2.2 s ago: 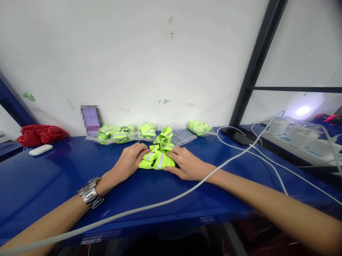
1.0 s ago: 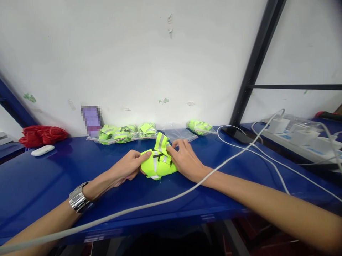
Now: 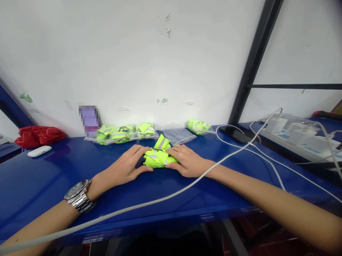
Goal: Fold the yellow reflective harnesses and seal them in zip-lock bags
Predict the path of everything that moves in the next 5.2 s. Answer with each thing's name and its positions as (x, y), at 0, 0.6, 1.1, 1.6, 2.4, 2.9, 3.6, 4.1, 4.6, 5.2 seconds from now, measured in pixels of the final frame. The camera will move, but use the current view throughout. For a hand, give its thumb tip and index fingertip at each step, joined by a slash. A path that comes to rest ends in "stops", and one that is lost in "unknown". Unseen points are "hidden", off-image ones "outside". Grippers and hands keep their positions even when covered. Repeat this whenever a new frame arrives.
yellow reflective harness: (159, 155) (157, 160) (155, 158) (156, 160) (162, 172) (162, 162) (172, 150) (180, 140) (195, 126) (192, 132)
clear zip-lock bag: (179, 135) (179, 135) (179, 135) (179, 135) (179, 135) (179, 135) (179, 135) (178, 134) (178, 133) (166, 119)
left hand: (151, 168)/(153, 151) (154, 154)/(150, 163) (153, 150)/(143, 162) (150, 148)/(161, 149) (162, 188)/(161, 168) (150, 169)/(162, 150) (163, 155)/(171, 144) (174, 148)/(178, 130) (178, 138)/(175, 136) (172, 128)/(172, 131)
right hand: (167, 166)/(165, 156) (165, 150)/(170, 157) (162, 146)/(162, 155) (163, 149)/(161, 153) (160, 154)/(157, 156) (160, 146)/(157, 152) (173, 142)/(169, 136) (176, 133)/(174, 128) (198, 118)/(200, 116) (191, 126)/(191, 123)

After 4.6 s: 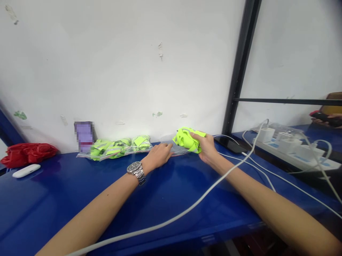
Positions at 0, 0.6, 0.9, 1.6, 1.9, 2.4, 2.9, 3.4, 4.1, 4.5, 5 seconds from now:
yellow reflective harness: (188, 140) (185, 146) (186, 145) (176, 157) (173, 160) (168, 165) (158, 171) (149, 169) (145, 166) (155, 168) (158, 168)
clear zip-lock bag: (172, 147) (160, 133) (158, 139) (135, 157) (137, 161) (133, 166) (136, 169) (140, 168) (143, 168) (156, 168) (161, 168)
left hand: (173, 152)/(170, 150) (166, 143)/(166, 145) (172, 154)/(170, 153) (162, 170)/(165, 146) (163, 172)/(165, 148) (163, 172)/(168, 148) (162, 171)/(175, 150) (169, 177)/(176, 149) (170, 179)/(179, 151) (163, 181)/(166, 147) (165, 178)/(164, 151)
right hand: (190, 133)/(193, 131) (183, 140)/(184, 137) (185, 139)/(185, 137) (174, 149)/(171, 146) (170, 153)/(170, 150) (162, 162)/(161, 159) (163, 172)/(166, 170) (161, 168)/(161, 170) (159, 174)/(155, 170) (158, 171)/(162, 171) (161, 169)/(165, 145)

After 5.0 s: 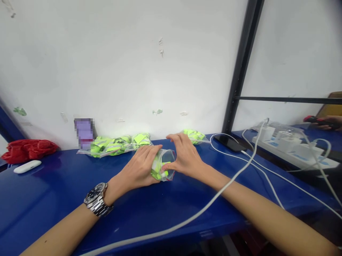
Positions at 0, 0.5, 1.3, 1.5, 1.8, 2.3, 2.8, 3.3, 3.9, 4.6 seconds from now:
yellow reflective harness: (158, 165) (150, 163) (154, 167) (150, 165) (150, 164) (155, 169) (155, 160) (150, 155) (152, 155) (157, 154)
clear zip-lock bag: (161, 165) (154, 168) (159, 172) (155, 170) (154, 169) (159, 172) (158, 160) (151, 155) (152, 151) (157, 152)
left hand: (165, 175)/(164, 148) (168, 176)/(172, 157) (169, 179)/(172, 157) (170, 177)/(174, 158) (170, 177)/(173, 158) (169, 179)/(170, 155) (159, 171)/(162, 146) (143, 150)/(140, 147) (134, 129)/(133, 132) (138, 134)/(141, 129)
right hand: (161, 166)/(166, 143) (164, 168)/(160, 157) (163, 178)/(163, 160) (160, 174)/(165, 161) (159, 171)/(162, 158) (164, 177)/(163, 159) (168, 156)/(165, 141) (174, 151)/(171, 150) (167, 130)/(168, 132) (173, 134)/(174, 136)

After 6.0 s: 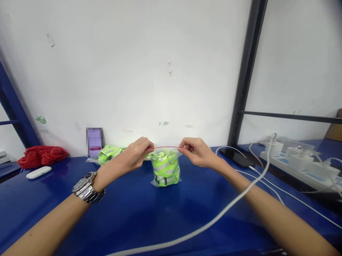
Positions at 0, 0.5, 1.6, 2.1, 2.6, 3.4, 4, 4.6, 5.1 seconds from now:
left hand: (151, 149)/(153, 152) (162, 150)/(164, 143) (171, 152)/(171, 154) (170, 153)/(171, 156) (165, 152)/(170, 155) (156, 154)/(163, 155) (161, 155)/(169, 155) (150, 154)/(158, 155) (152, 155)/(159, 155)
right hand: (180, 151)/(181, 152) (178, 151)/(179, 152) (180, 153)/(179, 154) (179, 153)/(179, 155) (178, 153)/(178, 156) (176, 154)/(175, 155) (181, 155)/(179, 157) (174, 153)/(171, 154) (176, 155)/(170, 155)

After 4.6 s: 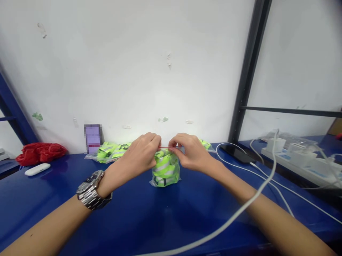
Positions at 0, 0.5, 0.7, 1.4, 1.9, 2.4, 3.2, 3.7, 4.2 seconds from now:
yellow reflective harness: (166, 169) (164, 170) (165, 168) (165, 175) (168, 157) (164, 149) stops
clear zip-lock bag: (166, 167) (164, 168) (165, 166) (164, 173) (166, 156) (164, 151) (163, 148) stops
yellow reflective harness: (205, 145) (205, 145) (205, 145) (205, 145) (205, 145) (205, 145) (196, 145) (164, 182) (163, 181)
clear zip-lock bag: (206, 146) (206, 146) (206, 146) (206, 146) (206, 146) (206, 146) (197, 148) (163, 183) (160, 181)
left hand: (149, 151)/(157, 151) (151, 151)/(158, 152) (153, 148)/(153, 152) (148, 150)/(148, 154) (161, 144)/(162, 143) (146, 175)/(147, 176) (150, 180)/(151, 181) (171, 170)/(165, 177) (167, 168)/(169, 176)
right hand: (173, 149)/(171, 151) (176, 152)/(169, 152) (175, 151)/(168, 150) (186, 153)/(179, 152) (176, 151)/(176, 146) (172, 159)/(166, 152) (196, 144)/(203, 145) (161, 155)/(179, 166) (164, 164)/(172, 169)

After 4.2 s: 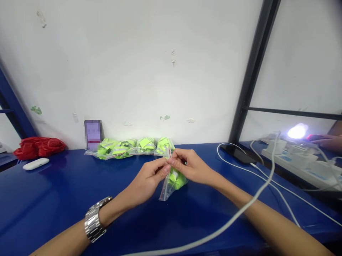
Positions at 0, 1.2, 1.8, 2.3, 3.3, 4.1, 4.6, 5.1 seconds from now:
yellow reflective harness: (177, 178) (170, 167) (158, 163) (156, 169) (165, 172) (165, 171) (156, 170) (160, 173)
clear zip-lock bag: (173, 178) (166, 166) (155, 164) (153, 170) (160, 170) (178, 158) (189, 151) (189, 151)
left hand: (171, 166)/(172, 173) (145, 159)/(139, 168) (139, 165)/(138, 166) (142, 169)/(144, 163) (156, 176)/(153, 161) (156, 175)/(151, 165) (134, 167)/(132, 171) (135, 178)/(138, 159)
right hand: (168, 162)/(175, 167) (180, 160)/(185, 166) (175, 157)/(175, 166) (173, 158)/(176, 162) (177, 156)/(183, 161) (186, 148)/(187, 151) (208, 138)/(208, 135) unknown

